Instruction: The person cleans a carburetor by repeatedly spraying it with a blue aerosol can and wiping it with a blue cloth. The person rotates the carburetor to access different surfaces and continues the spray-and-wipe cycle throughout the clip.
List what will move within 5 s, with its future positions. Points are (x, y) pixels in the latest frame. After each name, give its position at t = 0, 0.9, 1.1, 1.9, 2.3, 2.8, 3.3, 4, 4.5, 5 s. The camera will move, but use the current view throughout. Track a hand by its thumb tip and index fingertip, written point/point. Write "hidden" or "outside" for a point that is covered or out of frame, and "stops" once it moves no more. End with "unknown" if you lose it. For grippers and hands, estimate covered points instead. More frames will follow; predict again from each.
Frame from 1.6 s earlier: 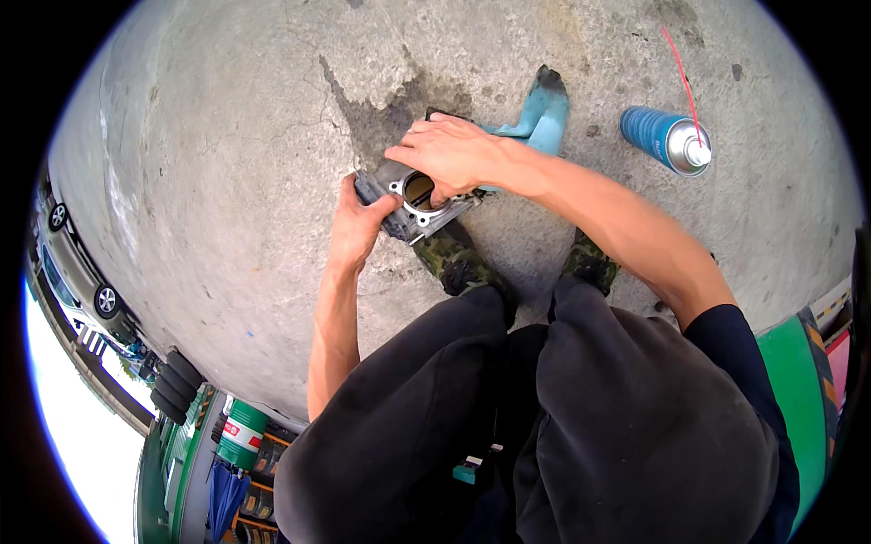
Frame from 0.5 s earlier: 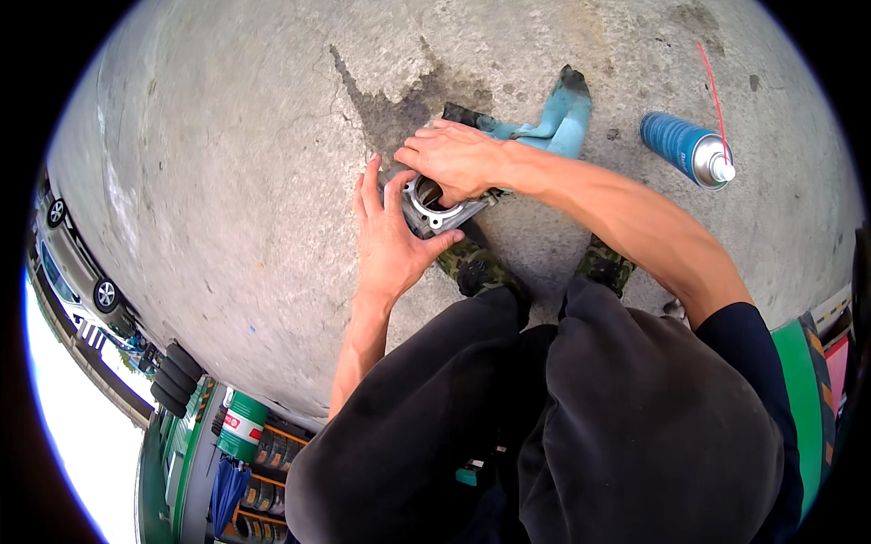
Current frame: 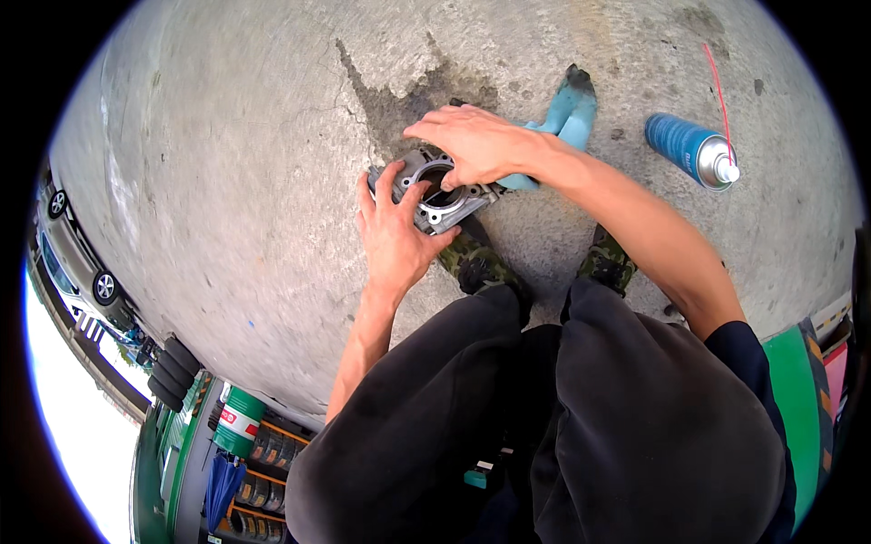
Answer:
metal carburetor: (429, 192) (413, 189) (415, 180) (424, 176) stops
blue aerosol can with red straw: (691, 150) (691, 150) (689, 139) (576, 230) (577, 230) (564, 227) (571, 215) (575, 200) stops
left hand: (445, 233)/(422, 187) (413, 230)/(409, 186) (417, 219)/(410, 174) (439, 218)/(419, 169) unknown
right hand: (444, 175)/(411, 134) (645, 186)/(719, 148) (660, 143)/(712, 104) (569, 252)/(540, 210) (571, 257)/(546, 216) (562, 245)/(535, 207) (562, 242)/(539, 205) (571, 221)/(549, 188) stops

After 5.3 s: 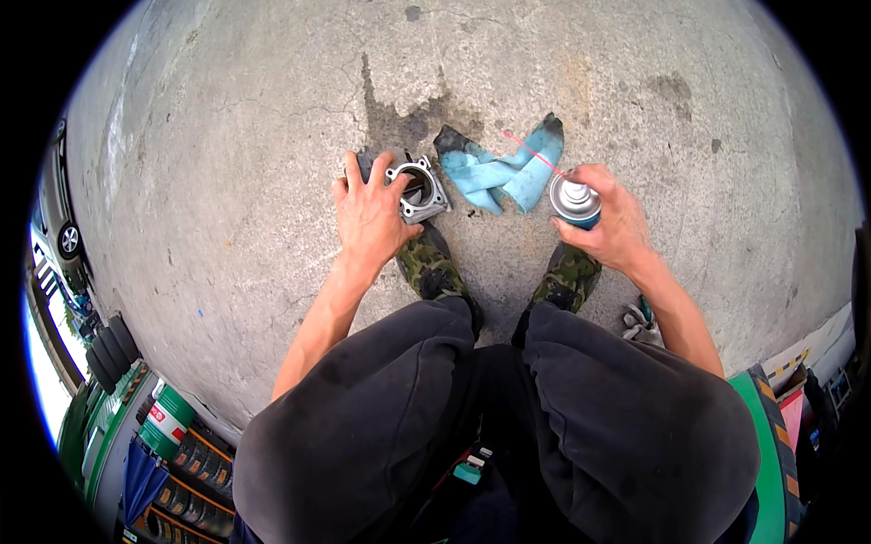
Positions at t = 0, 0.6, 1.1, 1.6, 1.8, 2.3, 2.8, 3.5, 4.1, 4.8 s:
blue aerosol can with red straw: (577, 200) (664, 190) stops
stained light blue cloth: (505, 171) (505, 171) (528, 169) (521, 165) (503, 169) (512, 169) (512, 165) (505, 175) (512, 169) (503, 175)
right hand: (562, 222)/(576, 170) (568, 207)/(574, 196) (451, 167)/(454, 148) (445, 195)/(443, 185) (443, 216)/(421, 213) (452, 221)/(437, 218) (459, 216)/(434, 211) (460, 234)/(429, 226) (453, 221)/(448, 223) (455, 216)/(440, 214)

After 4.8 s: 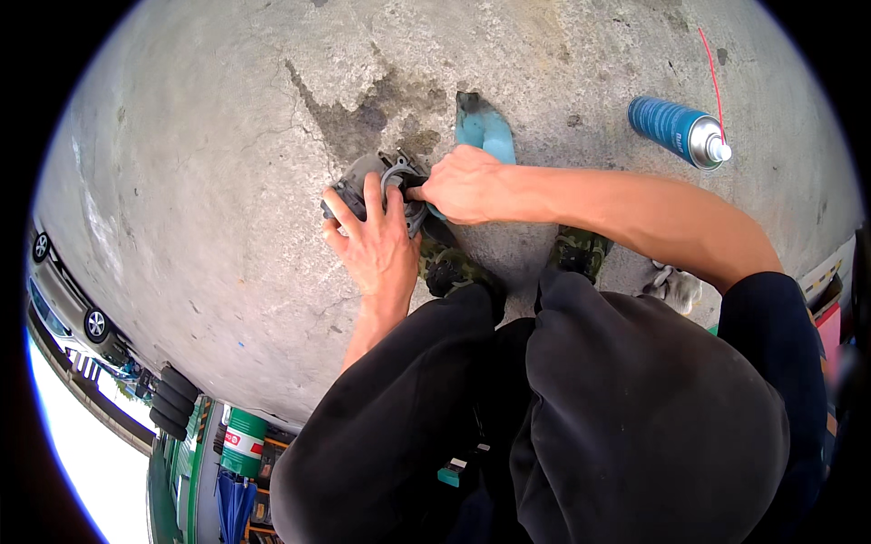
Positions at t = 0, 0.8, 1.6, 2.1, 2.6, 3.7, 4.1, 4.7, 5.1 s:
right hand: (447, 197)/(430, 197) (441, 195)/(445, 186) (459, 216)/(426, 217) (442, 215)/(437, 218) (443, 201)/(404, 198) (448, 201)/(436, 197) (445, 202)/(434, 199) (441, 217)/(405, 205) (445, 198)/(407, 195)

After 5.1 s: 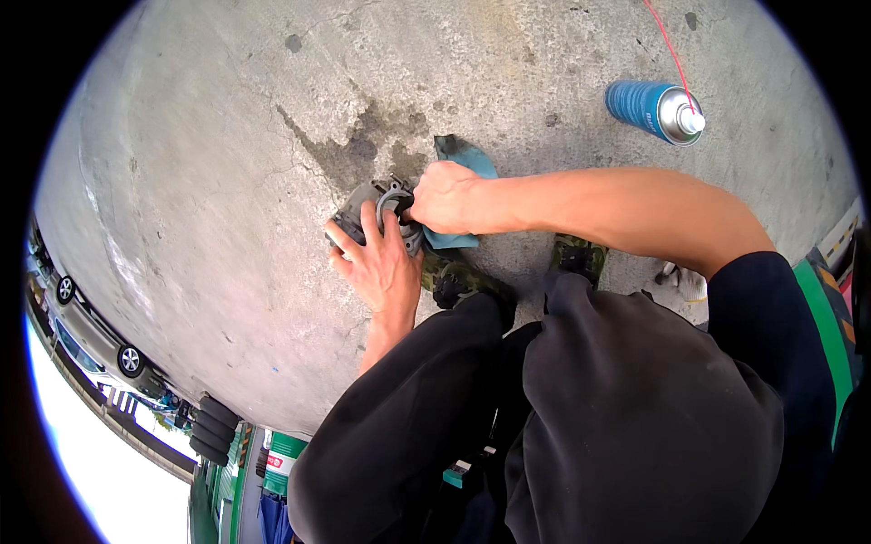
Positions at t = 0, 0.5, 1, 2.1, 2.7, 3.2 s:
stained light blue cloth: (468, 163) (462, 183) (458, 237) (454, 235) (460, 228) (457, 165)
left hand: (415, 249)/(388, 212) (407, 243)/(394, 213) (414, 246)/(392, 212) (414, 245)/(391, 208) (412, 243)/(388, 205) (371, 229)/(345, 204)
right hand: (442, 214)/(409, 216) (456, 239)/(417, 231) (449, 211)/(431, 211) (444, 208)/(412, 211) (451, 206)/(412, 212) (513, 162)/(492, 138)

